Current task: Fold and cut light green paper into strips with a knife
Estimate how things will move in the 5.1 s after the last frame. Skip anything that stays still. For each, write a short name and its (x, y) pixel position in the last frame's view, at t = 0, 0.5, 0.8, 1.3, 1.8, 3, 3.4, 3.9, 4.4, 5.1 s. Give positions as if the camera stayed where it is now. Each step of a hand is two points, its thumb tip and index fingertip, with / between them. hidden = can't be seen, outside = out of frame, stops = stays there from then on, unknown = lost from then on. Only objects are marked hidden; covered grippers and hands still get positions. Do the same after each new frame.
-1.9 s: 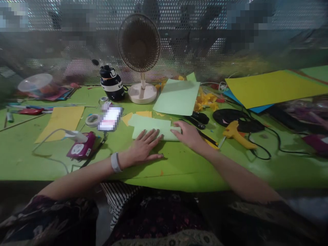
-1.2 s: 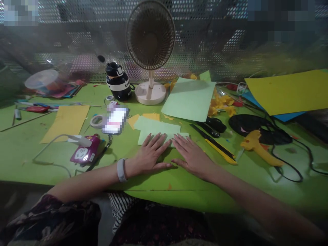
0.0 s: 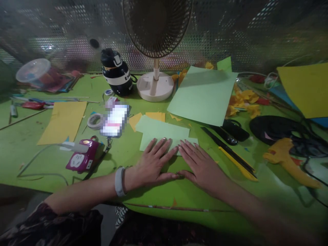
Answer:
folded light green paper strips: (167, 139) (167, 138) (167, 139) (167, 139) (166, 138) (165, 139) (164, 138) (159, 135) (168, 139) (170, 142)
left hand: (177, 179)/(181, 146) (177, 179)/(180, 145) (177, 178)/(180, 145) (175, 177)/(180, 147) (175, 176)/(180, 147) (154, 171)/(159, 142) (150, 170)/(151, 140) (150, 171)/(151, 140) (148, 170)/(150, 140) (190, 152)/(174, 151)
right hand: (177, 173)/(177, 145) (177, 173)/(177, 145) (176, 173)/(177, 145) (175, 173)/(174, 144) (174, 173)/(173, 146) (185, 173)/(183, 143) (175, 149)/(180, 143) (151, 150)/(161, 153) (184, 157)/(202, 159) (191, 157)/(204, 162)

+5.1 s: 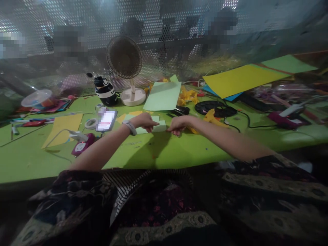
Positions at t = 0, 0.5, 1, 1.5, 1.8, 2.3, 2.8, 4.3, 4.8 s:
yellow utility knife: (194, 131) (194, 131) (194, 131) (194, 131) (194, 131) (187, 126) (181, 122) (177, 125) (177, 125)
left hand: (161, 127)/(151, 130) (165, 134)/(157, 134) (152, 135)/(143, 135) (133, 138)/(123, 139) (132, 139)/(121, 139) (129, 133)/(121, 138) (149, 131)/(143, 123) (144, 122)/(142, 123) (152, 133)/(154, 123)
right hand: (165, 134)/(173, 134) (166, 133)/(173, 134) (165, 132)/(173, 134) (163, 134)/(172, 133) (164, 134)/(173, 133) (172, 128)/(173, 131) (183, 126)/(184, 122) (180, 126)/(176, 124) (179, 126)/(175, 124)

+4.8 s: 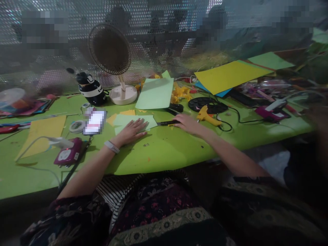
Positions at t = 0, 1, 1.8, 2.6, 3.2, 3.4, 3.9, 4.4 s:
yellow utility knife: (171, 123) (166, 125) (160, 128) (156, 131) (151, 131) (151, 133) (143, 133) (135, 135)
left hand: (146, 133)/(148, 122) (147, 134)/(148, 123) (143, 128)/(143, 117) (130, 129)/(128, 127) stops
right hand: (173, 124)/(169, 122) (169, 126)/(164, 125) (165, 128)/(160, 128) (161, 130)/(157, 129) (156, 131)/(151, 130) (155, 131)/(151, 130) (150, 133)/(145, 132) (145, 134)/(140, 134)

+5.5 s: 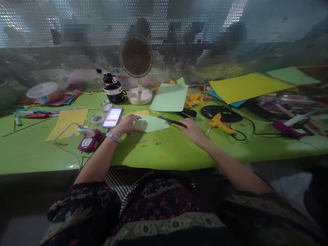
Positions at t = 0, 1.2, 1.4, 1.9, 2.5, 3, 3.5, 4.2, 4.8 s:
folded light green paper strips: (151, 124) (148, 116) (148, 118) (148, 123) (147, 113) (147, 117) (150, 116) (141, 113) (142, 116)
yellow utility knife: (175, 124) (193, 126) stops
left hand: (143, 131)/(141, 122) (136, 113)/(131, 106) (136, 114)/(131, 109) (136, 121)/(133, 119) (137, 116)/(134, 111) (138, 119)/(138, 110) (137, 115)/(132, 108) (139, 112)/(138, 116) (139, 116)/(138, 119)

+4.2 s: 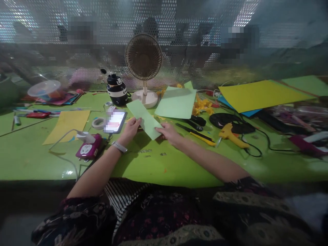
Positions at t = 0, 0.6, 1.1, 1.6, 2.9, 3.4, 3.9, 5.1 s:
folded light green paper strips: (145, 119) (146, 122) hidden hidden (166, 115) stops
light green paper sheet: (176, 103) (180, 98) (195, 82) (187, 79) (177, 106) (151, 145) (158, 139) (159, 131)
light green paper sheet: (189, 85) (189, 85) hidden hidden (183, 88) (181, 100) stops
right hand: (154, 128)/(153, 127) (184, 112)/(180, 113) (212, 84)/(210, 88) (203, 89)/(199, 92) (179, 101)/(178, 105) (161, 167)/(160, 169) (165, 127)/(168, 129) (173, 118)/(183, 124)

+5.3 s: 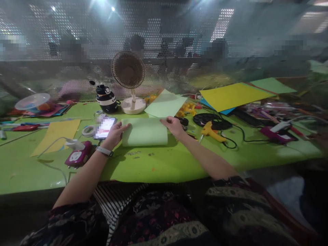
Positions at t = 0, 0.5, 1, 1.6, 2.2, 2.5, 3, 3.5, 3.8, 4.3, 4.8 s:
light green paper sheet: (145, 133) (146, 133) (147, 133) (148, 136) (145, 140) stops
left hand: (132, 125)/(128, 124) (131, 124)/(128, 126) (130, 124)/(128, 126) (132, 126)/(128, 129) (129, 132)/(127, 135) (130, 132)/(130, 128) (142, 131)/(139, 130) (145, 133)/(141, 130) (143, 134)/(138, 130) (148, 146)/(138, 129) (149, 148)/(139, 129)
right hand: (158, 119)/(168, 124) (158, 119)/(169, 125) (158, 121)/(168, 126) (157, 122)/(168, 127) (156, 129)/(159, 130) (156, 129)/(155, 129) (145, 131)/(146, 129) (147, 129)/(150, 126) (148, 129)/(151, 126) (150, 130)/(152, 126) (150, 131)/(152, 126)

